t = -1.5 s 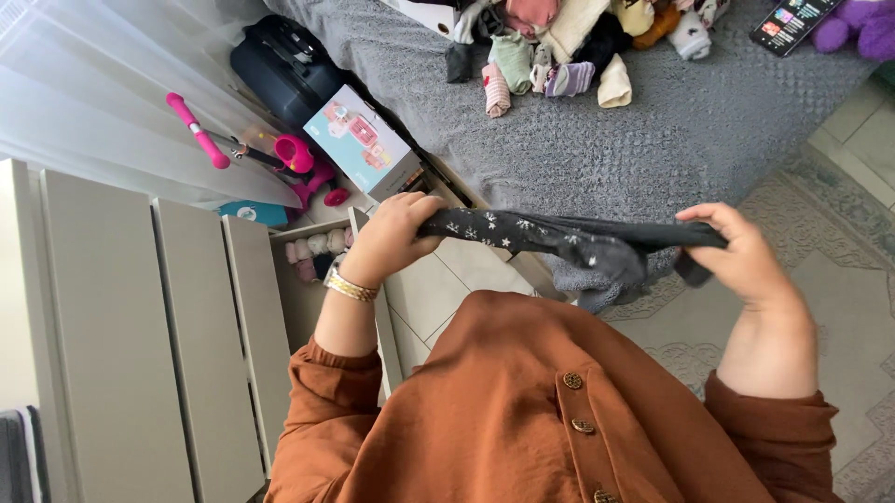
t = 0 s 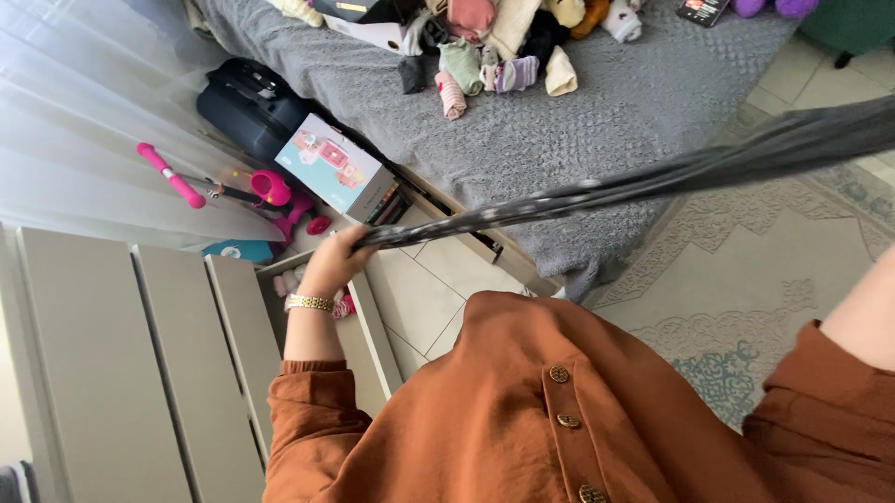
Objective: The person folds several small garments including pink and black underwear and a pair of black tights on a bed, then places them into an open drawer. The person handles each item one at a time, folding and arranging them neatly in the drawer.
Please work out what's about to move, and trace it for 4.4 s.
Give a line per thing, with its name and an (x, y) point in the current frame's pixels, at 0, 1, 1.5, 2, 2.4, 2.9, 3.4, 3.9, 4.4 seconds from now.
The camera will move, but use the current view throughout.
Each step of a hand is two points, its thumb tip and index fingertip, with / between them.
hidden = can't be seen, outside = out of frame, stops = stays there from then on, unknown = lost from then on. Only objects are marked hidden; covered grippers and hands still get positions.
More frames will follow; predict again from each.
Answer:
black tights with white snowflakes: (650, 182) (449, 383) (409, 397) (349, 380) (431, 413) (344, 279) (375, 479) outside outside
left hand: (380, 249)/(376, 232) (437, 371)/(414, 338) (336, 415)/(336, 401) (424, 432)/(424, 431) (393, 411)/(389, 428) (235, 333)/(237, 307) outside (399, 447)/(397, 410) (389, 409)/(402, 337)
right hand: (884, 130)/(894, 115) (458, 347)/(454, 341) (432, 344)/(426, 342) (443, 374)/(458, 364) (446, 340)/(433, 340) (391, 166)/(450, 187) (526, 301)/(495, 242) (440, 485)/(425, 415) outside/(387, 485)

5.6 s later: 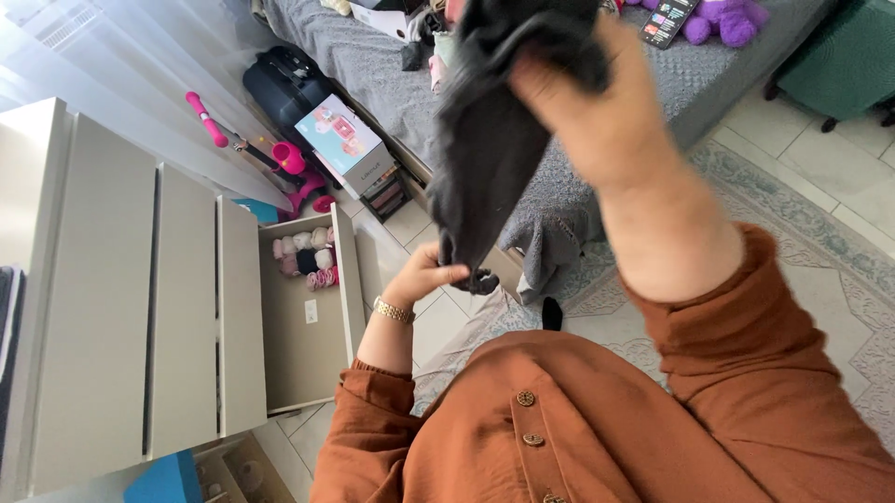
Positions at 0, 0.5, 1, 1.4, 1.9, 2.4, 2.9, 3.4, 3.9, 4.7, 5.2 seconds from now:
black tights with white snowflakes: (489, 161) (597, 178) (610, 171) (602, 148) (566, 153) (554, 148) (535, 166) (533, 157) (535, 161) (556, 164) (550, 157)
left hand: (470, 273)/(467, 272) (460, 362)/(467, 353) (461, 347)/(467, 340) (496, 280)/(496, 280) (495, 238)/(495, 244) (503, 210)/(510, 230) (496, 220)/(507, 238) (479, 212)/(501, 239) (485, 233)/(505, 204) (512, 230)/(514, 223) (504, 215)/(509, 210)

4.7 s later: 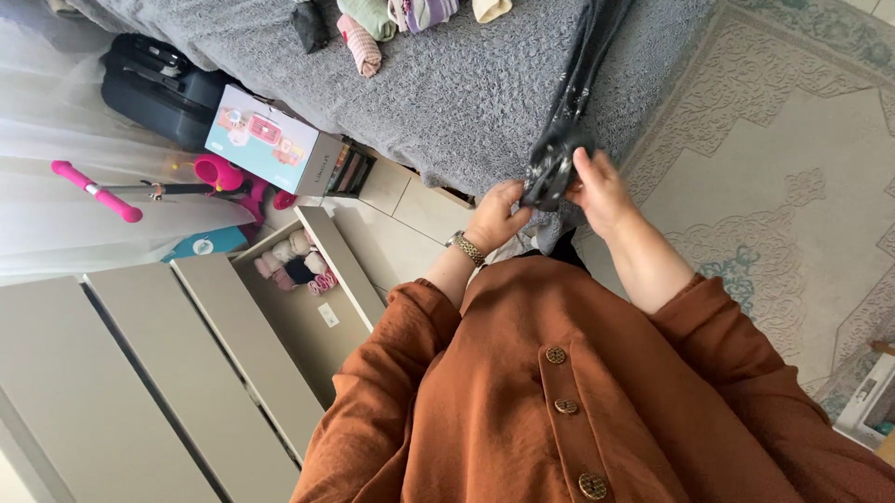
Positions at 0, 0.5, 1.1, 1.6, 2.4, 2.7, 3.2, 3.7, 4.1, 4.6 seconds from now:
black tights with white snowflakes: (571, 101) (562, 99) (561, 119) (555, 148) (559, 152) (558, 117) (565, 100) (567, 94) (583, 69) (581, 83)
left hand: (530, 207)/(529, 195) (516, 196)/(519, 184) (543, 201)/(529, 186) (538, 273)/(545, 247) (534, 300)/(539, 260) (518, 277)/(521, 263) (509, 276)/(508, 270) (518, 267)/(514, 268) (567, 179)/(558, 133) (569, 184)/(562, 154)
right hand: (572, 153)/(572, 150) (558, 175)/(564, 169) (551, 246)/(552, 230) (542, 282)/(543, 274) (541, 277)/(544, 273) (566, 184)/(563, 180) (593, 60)/(601, 56) (572, 93)/(567, 71) (556, 199)/(550, 192) (590, 151)/(587, 154)

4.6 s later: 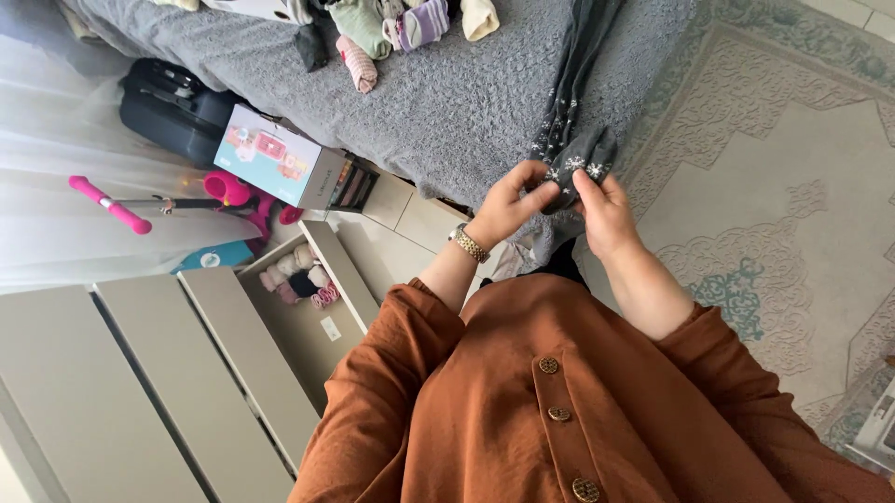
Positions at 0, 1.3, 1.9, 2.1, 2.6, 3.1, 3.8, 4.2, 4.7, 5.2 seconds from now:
black tights with white snowflakes: (566, 105) (569, 123) (573, 113) (573, 109) (574, 104) (574, 106) (580, 101) (575, 96) (574, 90) (570, 87)
left hand: (556, 198)/(550, 170) (526, 253)/(540, 221) (539, 219)/(539, 205) (547, 198)/(540, 171) (537, 192)/(527, 159) (539, 207)/(543, 187) (536, 183)/(525, 175) (534, 177)/(517, 179) (540, 193)/(522, 187) (528, 183)/(524, 179)
right hand: (576, 168)/(573, 171) (546, 211)/(551, 219) (537, 230)/(548, 196) (550, 200)/(558, 183) (551, 186)/(556, 176) (556, 188)/(566, 178) (558, 173)/(561, 167) (552, 189)/(571, 186) (544, 184)/(554, 156) (546, 183)/(552, 159)

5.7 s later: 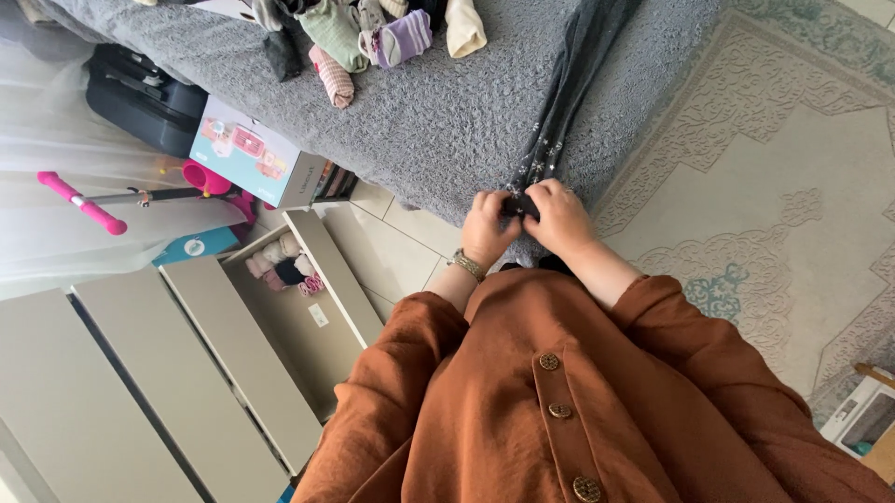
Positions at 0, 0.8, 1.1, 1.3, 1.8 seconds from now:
black tights with white snowflakes: (561, 101) (563, 92) (563, 89) (563, 89) (575, 75)
left hand: (513, 219)/(508, 195) (522, 191)/(527, 175) (526, 199)/(531, 157) (510, 197)/(524, 161) (513, 200)/(538, 175)
right hand: (530, 216)/(528, 190) (538, 206)/(536, 178) (542, 193)/(538, 170) (542, 189)/(538, 169) (544, 179)/(541, 177)

